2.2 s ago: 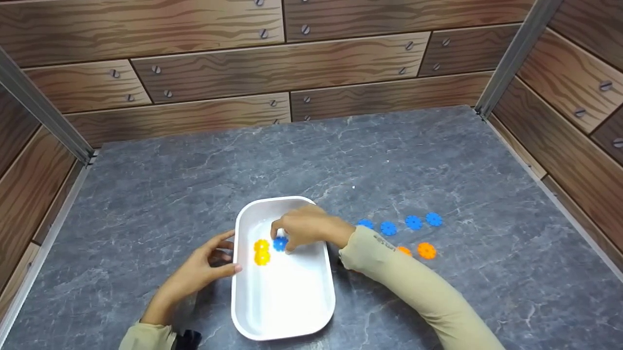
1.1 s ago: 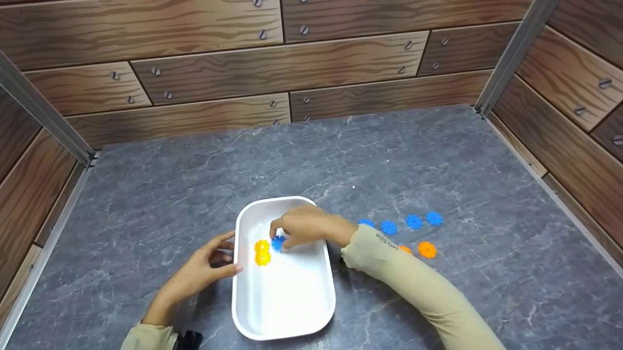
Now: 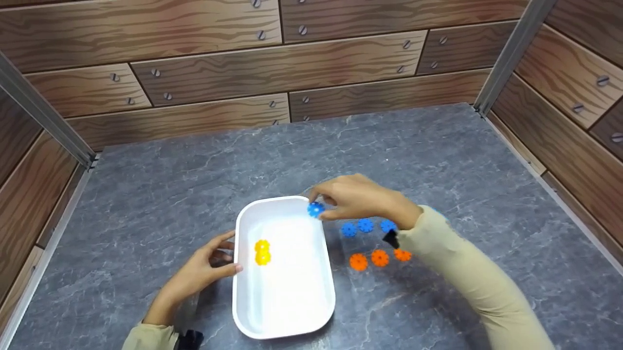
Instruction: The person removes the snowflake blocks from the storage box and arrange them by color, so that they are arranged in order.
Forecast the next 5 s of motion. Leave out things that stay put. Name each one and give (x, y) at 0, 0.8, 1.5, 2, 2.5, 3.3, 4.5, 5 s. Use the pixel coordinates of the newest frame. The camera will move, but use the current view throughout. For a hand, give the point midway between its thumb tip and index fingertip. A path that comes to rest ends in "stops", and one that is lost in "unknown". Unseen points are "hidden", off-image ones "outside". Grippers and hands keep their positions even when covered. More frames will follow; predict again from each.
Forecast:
blue snowflake block: (315, 209) (387, 197) (436, 196) (448, 198) (450, 206) (454, 215) stops
right hand: (322, 216) (393, 203) (439, 201) (452, 204) (454, 210) (457, 220) (463, 209) (464, 197)

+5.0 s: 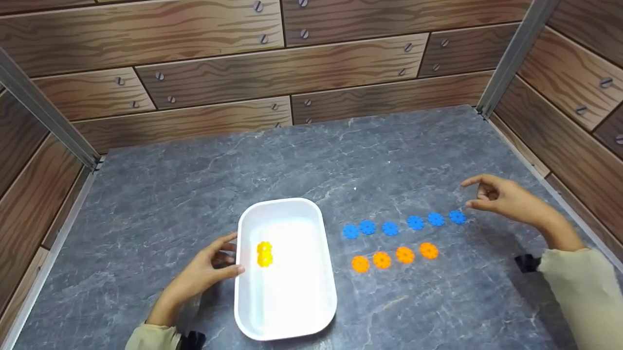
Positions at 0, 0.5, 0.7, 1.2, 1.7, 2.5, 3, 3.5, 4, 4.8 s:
right hand: (467, 199) (458, 196) (450, 194) (429, 193) (408, 192) (363, 200) (324, 220) (296, 235) (281, 245) (279, 259)

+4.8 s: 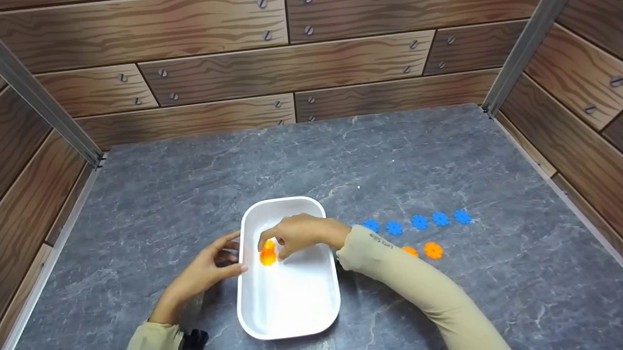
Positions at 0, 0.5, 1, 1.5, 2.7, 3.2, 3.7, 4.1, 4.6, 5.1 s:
orange snowflake block: (268, 258) (268, 258) (269, 259) (269, 259) (275, 257) (291, 240) (314, 229) (334, 224) (369, 211) (395, 210)
right hand: (282, 258) (281, 258) (281, 260) (282, 260) (285, 258) (300, 245) (321, 233) (340, 229) (374, 218) (400, 216)

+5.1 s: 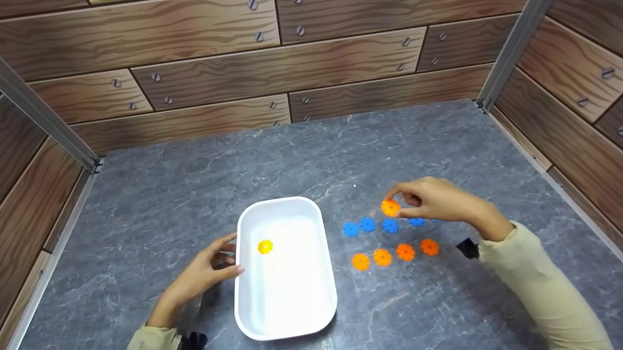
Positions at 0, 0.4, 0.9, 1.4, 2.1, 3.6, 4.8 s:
orange snowflake block: (390, 208) (410, 213) (432, 222) (446, 230) (449, 239) (452, 245) (453, 244)
right hand: (396, 214) (415, 219) (434, 227) (449, 236) (454, 243) (456, 241) (415, 230)

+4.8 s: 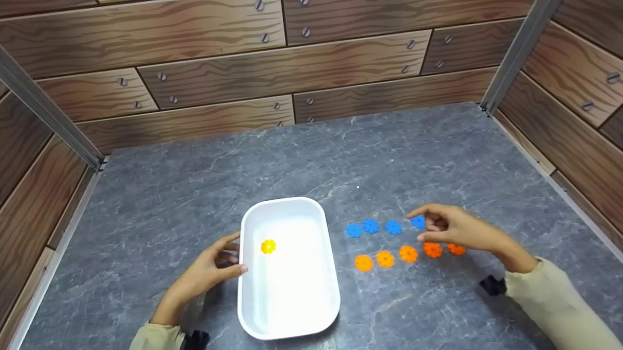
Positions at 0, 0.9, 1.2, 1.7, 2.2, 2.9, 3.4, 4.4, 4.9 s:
right hand: (418, 232) (372, 231) (350, 227) (320, 221) (291, 227) (277, 243) (278, 248) stops

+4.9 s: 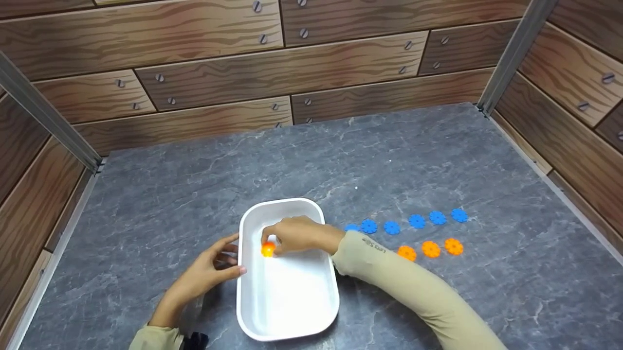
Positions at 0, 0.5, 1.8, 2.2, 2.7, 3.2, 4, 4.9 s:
orange snowflake block: (268, 250) (270, 249) (310, 226) (344, 220) (382, 220) (420, 215) (465, 225) (480, 238)
right hand: (280, 252) (281, 251) (319, 229) (350, 226) (388, 225) (425, 222) (467, 226) (480, 240)

